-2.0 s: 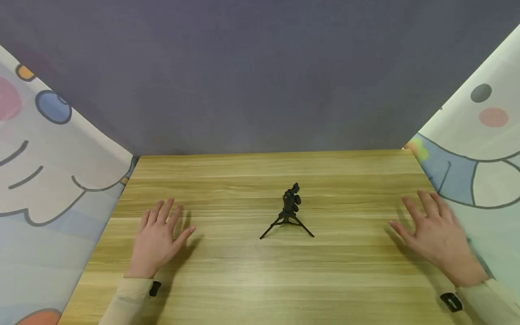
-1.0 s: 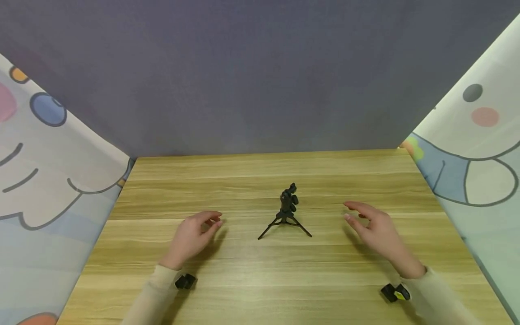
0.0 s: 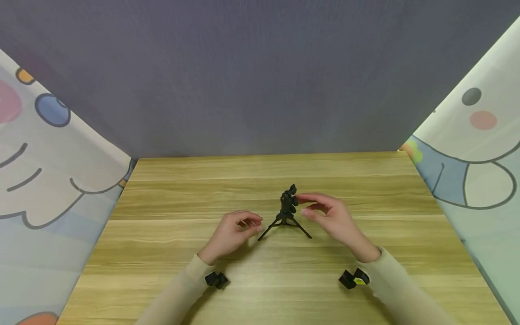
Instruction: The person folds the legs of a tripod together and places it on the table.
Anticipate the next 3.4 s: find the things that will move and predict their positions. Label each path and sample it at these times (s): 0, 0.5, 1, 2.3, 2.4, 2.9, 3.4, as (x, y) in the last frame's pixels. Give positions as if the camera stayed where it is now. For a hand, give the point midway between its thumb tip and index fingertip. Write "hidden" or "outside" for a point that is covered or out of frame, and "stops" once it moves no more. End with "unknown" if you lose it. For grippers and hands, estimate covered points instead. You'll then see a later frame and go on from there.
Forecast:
left hand: (261, 229) (274, 229) (276, 228) stops
right hand: (302, 207) (293, 204) (290, 205) (290, 190) stops

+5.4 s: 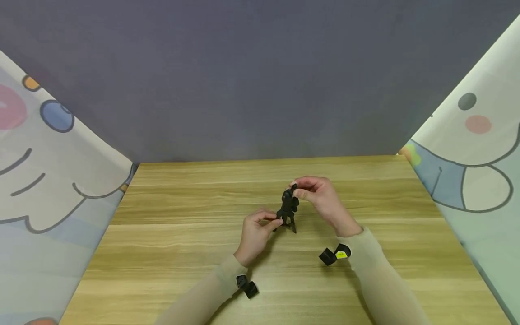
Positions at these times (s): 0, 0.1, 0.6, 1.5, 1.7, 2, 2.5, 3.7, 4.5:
right hand: (291, 190) (291, 190) (300, 188) (301, 219) (298, 224) (295, 227) (294, 228) (298, 224) (303, 222)

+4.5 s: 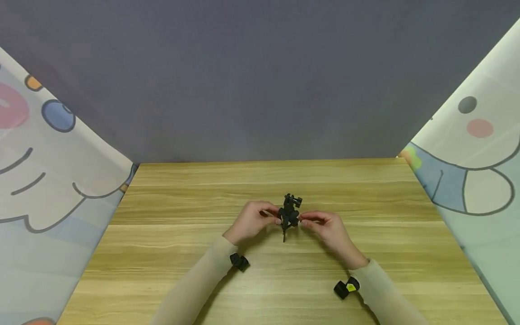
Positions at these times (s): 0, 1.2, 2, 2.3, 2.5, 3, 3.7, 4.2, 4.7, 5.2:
small black tripod: (288, 216) (289, 217) (287, 216) (288, 217) (287, 217) (287, 217) (285, 214) (283, 207) stops
left hand: (282, 221) (285, 222) (284, 221) (282, 214) (284, 208) (295, 203) (276, 202) (261, 201) (259, 204) (259, 207)
right hand: (302, 224) (298, 223) (298, 226) (296, 227) (294, 229) (290, 231) (302, 226) (317, 214) (320, 206) (316, 207)

